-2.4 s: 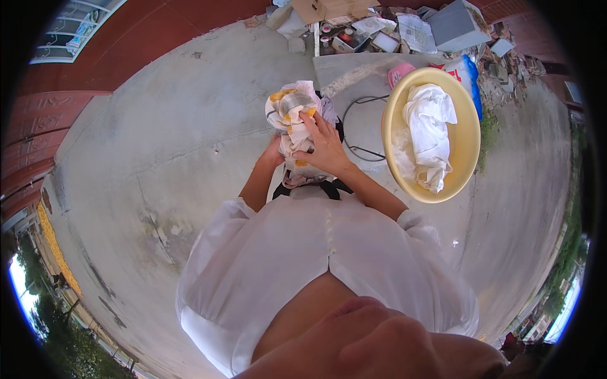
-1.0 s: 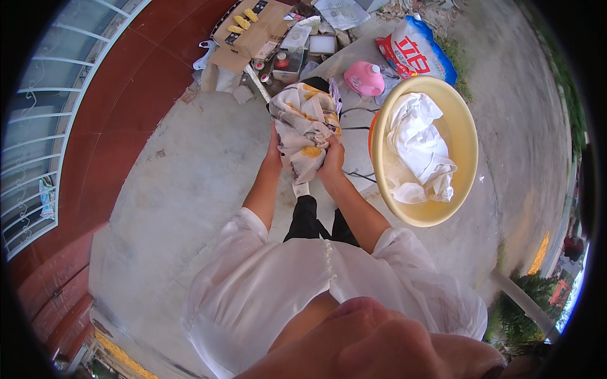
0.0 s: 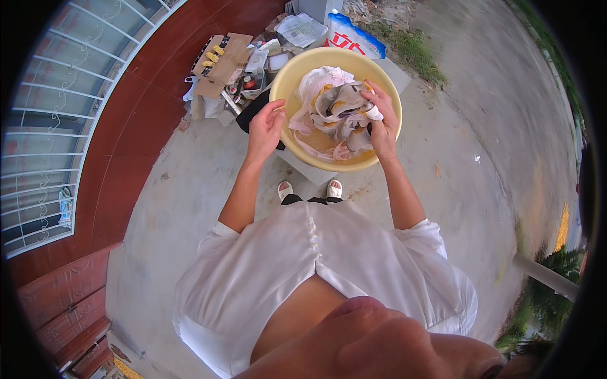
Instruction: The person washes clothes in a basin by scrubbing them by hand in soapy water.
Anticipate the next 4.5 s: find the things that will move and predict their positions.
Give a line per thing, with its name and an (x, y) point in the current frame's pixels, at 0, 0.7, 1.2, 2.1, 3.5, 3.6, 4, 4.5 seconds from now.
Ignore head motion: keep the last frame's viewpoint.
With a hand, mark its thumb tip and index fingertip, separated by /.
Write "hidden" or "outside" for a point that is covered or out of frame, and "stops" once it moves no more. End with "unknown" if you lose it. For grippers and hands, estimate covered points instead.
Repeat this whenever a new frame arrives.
grey and yellow patterned garment: (341, 114) (336, 141) (329, 142) (332, 164) (337, 155) (336, 154) (336, 150) (344, 132)
white garment: (322, 83) (328, 83) (332, 91) (333, 107) (330, 130) (330, 129) (332, 119) (344, 107)
pink garment: (303, 121) hidden hidden (328, 150) (326, 146) (328, 142) (337, 135) (306, 109)
left hand: (282, 113)/(284, 103) (331, 100)/(322, 81) (327, 90)/(320, 82) (328, 112)/(326, 98) (324, 103)/(318, 98) (324, 98)/(319, 95) (323, 90)/(320, 95) (303, 81)/(304, 96)
right hand: (368, 111)/(360, 96) (339, 103)/(344, 85) (336, 98)/(341, 93) (337, 116)/(340, 114) (337, 109)/(339, 100) (337, 107)/(338, 99) (337, 92)/(341, 97) (386, 80)/(381, 81)

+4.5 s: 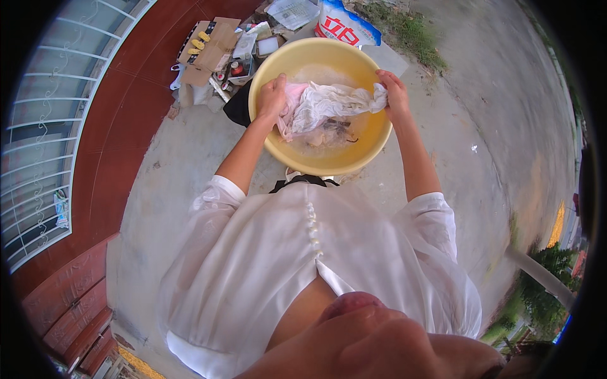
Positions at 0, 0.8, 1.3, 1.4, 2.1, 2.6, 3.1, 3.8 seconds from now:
grey and yellow patterned garment: (330, 131) (317, 143) (323, 145) hidden hidden hidden (328, 107) hidden
white garment: (332, 102) (316, 124) (324, 117) (326, 121) (333, 145) (332, 135) stops
pink garment: (290, 104) (297, 138) (300, 113) (301, 107) (320, 133) (308, 119) (318, 130) (317, 126)
left hand: (286, 76)/(288, 91) (312, 96)/(310, 89) (309, 83)/(304, 87) (304, 78)/(301, 84) (317, 111)/(312, 110) (300, 79)/(297, 87) (309, 96)/(298, 84) (309, 84)/(305, 87)
right hand: (380, 75)/(374, 75) (328, 99)/(329, 92) (330, 91)/(332, 92) (331, 87)/(330, 90) (328, 102)/(328, 93) (321, 83)/(324, 88) (346, 97)/(350, 84) (331, 90)/(335, 92)

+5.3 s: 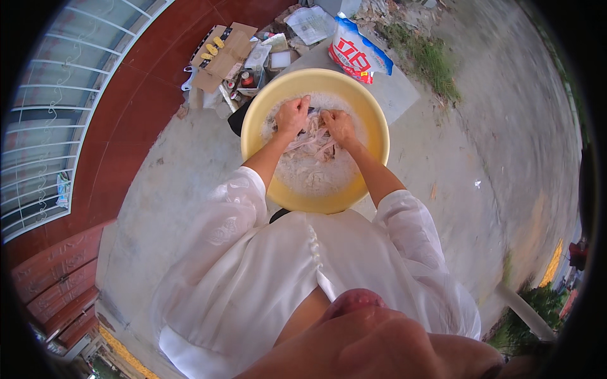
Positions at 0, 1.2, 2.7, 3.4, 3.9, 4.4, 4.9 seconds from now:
grey and yellow patterned garment: (311, 137) (320, 161) (318, 154) (320, 166) (321, 177) (308, 142) (271, 140)
white garment: (311, 174) hidden hidden hidden hidden (334, 130) hidden
pink garment: (318, 145) (312, 149) hidden (308, 155) (316, 165) (305, 156) hidden
left hand: (306, 100)/(302, 109) (306, 109)/(302, 112) (309, 107)/(305, 112) (306, 124)/(296, 108) (310, 127)/(308, 126) (290, 115)/(282, 118) (307, 128)/(303, 117)
right hand: (325, 115)/(329, 122) (322, 126)/(325, 131) (327, 121)/(331, 124) (322, 125)/(329, 120) (322, 139)/(325, 142) (341, 120)/(347, 121) (327, 130)/(328, 122)

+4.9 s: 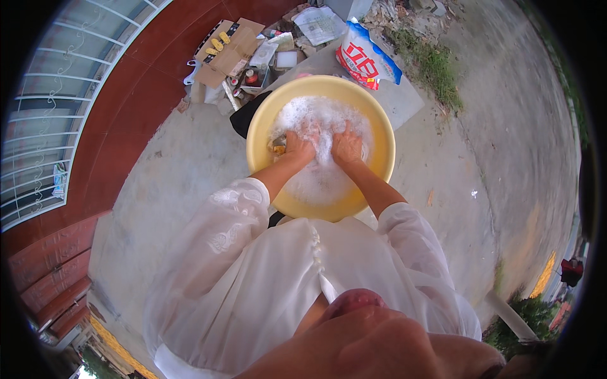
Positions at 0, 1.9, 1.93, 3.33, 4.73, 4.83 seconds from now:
grey and yellow patterned garment: (281, 145) (315, 153) (314, 151) (305, 149) (316, 164) (323, 172)
white garment: hidden (347, 133) (349, 134) (349, 140) stops
pink garment: hidden (324, 143) (324, 143) hidden (311, 141) (312, 155)
left hand: (315, 136)/(312, 125) (309, 114)/(304, 126) (305, 115)/(301, 128) (293, 123)/(290, 135) (286, 118)/(284, 123) (291, 132)/(285, 131)
right hand: (334, 139)/(335, 131) (355, 117)/(347, 117) (360, 118)/(351, 119) (362, 131)/(355, 130) (358, 152)/(363, 154) (355, 160)/(362, 153)

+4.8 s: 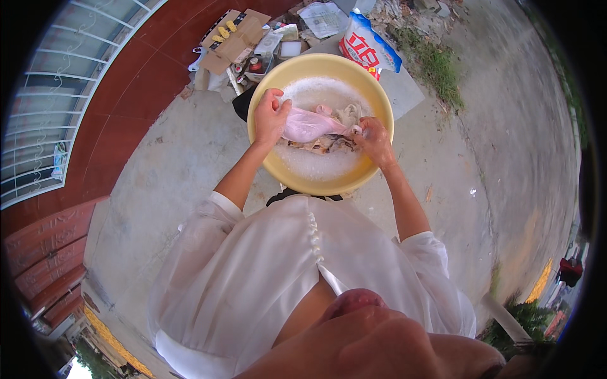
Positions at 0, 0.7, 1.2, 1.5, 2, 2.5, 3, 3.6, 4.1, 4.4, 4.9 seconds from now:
grey and yellow patterned garment: (321, 144) (328, 139) (334, 136) (326, 133) (316, 129) (306, 125) (314, 126) (318, 116) (318, 127) (318, 136) (316, 112)
white garment: (349, 116) (344, 117) (340, 117) (338, 97) (340, 104) (343, 112) (342, 110) (340, 108) (338, 106) (335, 103) (331, 99)
pink garment: (309, 125) (320, 132) (308, 132) (313, 142) (309, 139) (305, 136) (307, 134) (308, 131) (310, 136) (311, 139) (314, 144)
left hand: (288, 100)/(282, 100) (314, 109)/(311, 110) (298, 84)/(296, 90) (322, 116)/(311, 95) (317, 110)/(314, 110) (294, 96)/(290, 96) (318, 124)/(318, 113) (318, 91)/(313, 93) (313, 116)/(311, 97) (318, 117)/(320, 101) (315, 81)/(316, 84)
right hand: (355, 133)/(362, 126) (334, 109)/(335, 111) (337, 122)/(343, 120) (336, 115)/(339, 99) (331, 111)/(334, 106) (353, 104)/(348, 102) (332, 114)/(336, 108) (346, 91)/(348, 96) (341, 114)/(347, 101) (333, 116)/(333, 107) (341, 96)/(341, 99)

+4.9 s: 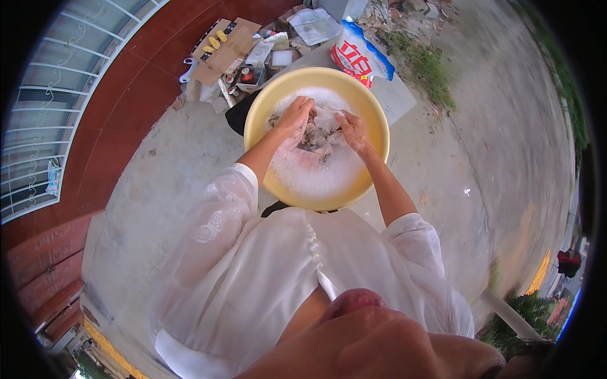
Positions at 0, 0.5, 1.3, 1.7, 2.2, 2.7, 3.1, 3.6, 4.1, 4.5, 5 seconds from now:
grey and yellow patterned garment: (315, 138) (317, 192) (317, 192) (317, 192) (317, 192) (317, 192) (317, 192) (317, 192) (317, 192) (317, 192) hidden
white garment: (327, 119) (333, 127) (303, 133) (316, 130) (294, 131) (335, 128) (326, 135) (315, 140) (309, 134) (325, 135) (334, 136)
left hand: (311, 101)/(311, 103) (302, 104)/(308, 106) (270, 99)/(272, 99) (266, 93)/(267, 92) (266, 97)/(267, 94) (294, 140)/(285, 121) (311, 126)/(312, 124) (303, 131)/(297, 120) (273, 108)/(286, 105) (310, 157)/(308, 139) (325, 170)/(322, 147)
right hand: (338, 117)/(337, 119) (369, 111)/(362, 106) (327, 145)/(332, 143) (354, 127)/(361, 115) (321, 136)/(327, 131) (363, 89)/(351, 91) (352, 92)/(355, 84) (355, 117)/(347, 115) (351, 140)/(351, 122) (350, 99)/(340, 91) (353, 87)/(346, 75)

